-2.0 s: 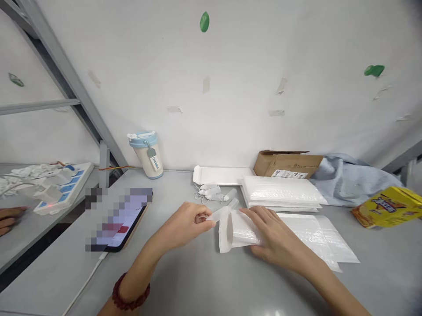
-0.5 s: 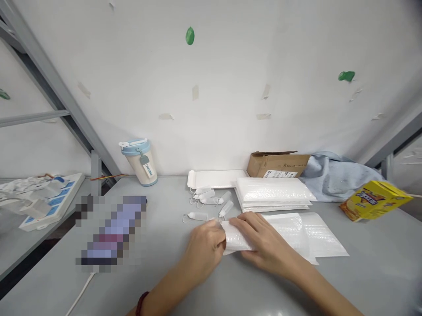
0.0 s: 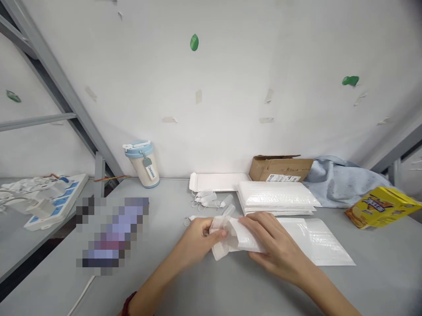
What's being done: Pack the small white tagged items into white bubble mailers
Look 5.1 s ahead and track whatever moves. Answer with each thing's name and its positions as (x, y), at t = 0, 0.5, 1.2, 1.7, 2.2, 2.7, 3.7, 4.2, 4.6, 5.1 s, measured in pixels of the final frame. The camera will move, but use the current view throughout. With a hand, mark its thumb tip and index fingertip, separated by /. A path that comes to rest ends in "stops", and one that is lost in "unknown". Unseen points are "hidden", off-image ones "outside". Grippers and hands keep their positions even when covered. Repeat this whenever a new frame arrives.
white bubble mailer: (264, 239) (261, 251) (308, 258) hidden (345, 260) (344, 246) stops
white bubble mailer: (219, 182) (219, 182) (219, 182) (219, 182) (219, 182) (225, 181) (247, 209) (263, 231) (272, 239) (281, 235)
small white tag with ring: (195, 218) (195, 218) (195, 218) (195, 218) (195, 218) (195, 218) hidden hidden hidden (205, 203)
left hand: (228, 232)/(225, 232) (238, 248)/(229, 246) (224, 217)/(232, 215) (250, 228)/(248, 236) (232, 210)/(233, 217) (226, 188)/(224, 183) (230, 218)/(232, 220) (222, 226)/(223, 226) (224, 221)/(220, 229) (210, 215)/(207, 213)
right hand: (256, 243)/(240, 222) (250, 253)/(227, 234) (252, 234)/(237, 220) (271, 213)/(263, 208) (272, 206)/(267, 214) (258, 209)/(257, 213) (262, 217)/(247, 208) (249, 244)/(233, 216) (250, 247)/(236, 220) (260, 234)/(246, 209)

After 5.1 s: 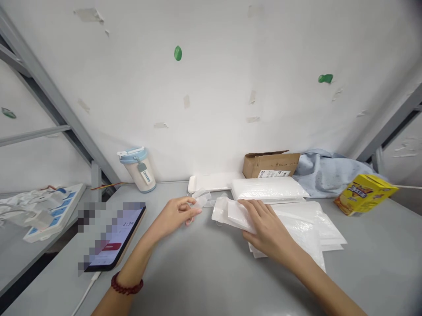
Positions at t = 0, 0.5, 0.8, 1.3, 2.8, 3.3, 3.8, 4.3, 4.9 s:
white bubble mailer: (270, 226) (268, 226) (272, 222) (266, 229) (283, 230) (272, 184) stops
white bubble mailer: (215, 183) (215, 183) (215, 183) (215, 183) (215, 183) (215, 183) (219, 183) (219, 182) (221, 197)
left hand: (203, 213)/(201, 212) (210, 212)/(213, 210) (217, 222)/(216, 224) (205, 215)/(207, 220) (226, 234)/(240, 224) (250, 187)/(250, 190) (222, 187)/(223, 185) (217, 184)/(216, 184) (217, 215)/(220, 220)
right hand: (251, 228)/(237, 205) (252, 227)/(239, 204) (254, 219)/(245, 199) (253, 230)/(237, 207) (253, 230)/(233, 223) (263, 195)/(266, 185) (284, 192)/(270, 189) (282, 191)/(268, 187) (246, 214)/(238, 204)

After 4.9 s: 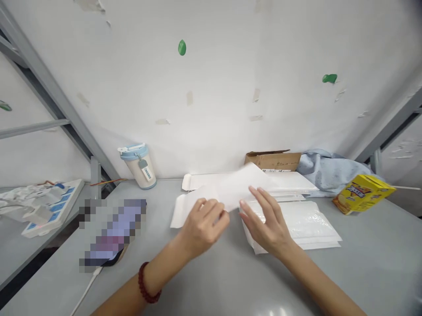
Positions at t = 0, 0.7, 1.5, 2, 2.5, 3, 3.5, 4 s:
white bubble mailer: (224, 195) (258, 226) (262, 223) (263, 225) (269, 224) (269, 223) (261, 232) (259, 231)
small white tag with ring: (209, 202) (209, 202) (202, 201) (203, 209) hidden hidden hidden hidden
small white tag with ring: hidden hidden hidden (206, 202) (207, 203) (203, 199) (217, 218) (217, 218)
left hand: (219, 213)/(222, 218) (221, 227)/(221, 229) (195, 203)/(196, 206) (200, 207)/(200, 212) (203, 206)/(206, 203) (200, 207)/(201, 209) (217, 225)/(228, 225) (213, 215)/(217, 211)
right hand: (248, 212)/(241, 202) (245, 241)/(235, 220) (246, 227)/(236, 216) (243, 224)/(236, 206) (245, 222)/(238, 205) (245, 219)/(240, 202) (243, 229)/(230, 213) (243, 228)/(230, 215)

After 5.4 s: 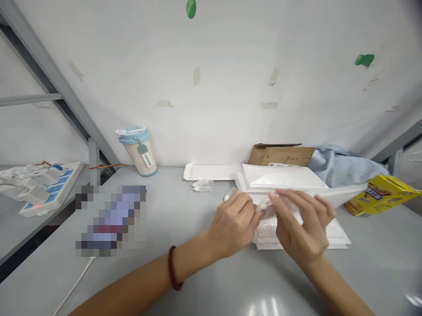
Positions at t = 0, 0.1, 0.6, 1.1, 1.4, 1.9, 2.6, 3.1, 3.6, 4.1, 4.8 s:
white bubble mailer: (307, 196) (324, 197) (303, 207) stops
white bubble mailer: (212, 172) (212, 172) (215, 171) (213, 169) (212, 155) (260, 198) (272, 227) (278, 226) (282, 226) (289, 221) (290, 235)
small white tag with ring: (203, 189) (203, 189) (203, 189) (203, 189) (203, 189) (203, 189) (203, 189) (203, 198) (224, 207) hidden hidden
small white tag with ring: (230, 194) (230, 194) (230, 194) (230, 194) (230, 194) (230, 194) (230, 194) (229, 196) (227, 197) (226, 198) (236, 214)
left hand: (258, 209)/(255, 219) (268, 200)/(262, 217) (200, 177)/(202, 180) (197, 170)/(197, 174) (190, 151)/(190, 155) (224, 212)/(227, 212) (220, 203)/(215, 223) (201, 201)/(203, 198) (223, 207)/(229, 201) (228, 213)/(230, 208) (230, 225)/(238, 227)
right hand: (282, 205)/(272, 197) (284, 197)/(285, 188) (265, 193)/(266, 200) (264, 194)/(264, 200) (265, 193)/(263, 189) (263, 209)/(254, 215) (247, 233)/(235, 207) (252, 221)/(241, 199) (250, 222)/(240, 199) (258, 207)/(258, 189) (254, 225)/(238, 206)

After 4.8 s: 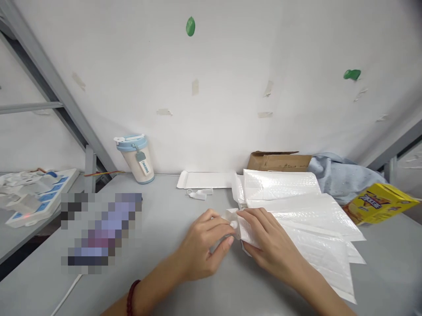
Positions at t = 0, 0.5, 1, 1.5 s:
white bubble mailer: (290, 248) (289, 249) (273, 243) (279, 214)
left hand: (228, 237)/(236, 239) (242, 264)/(243, 253) (225, 215)/(215, 237) (226, 225)/(230, 211)
right hand: (253, 237)/(236, 216) (251, 247)/(232, 224) (254, 242)/(232, 226) (257, 222)/(237, 214)

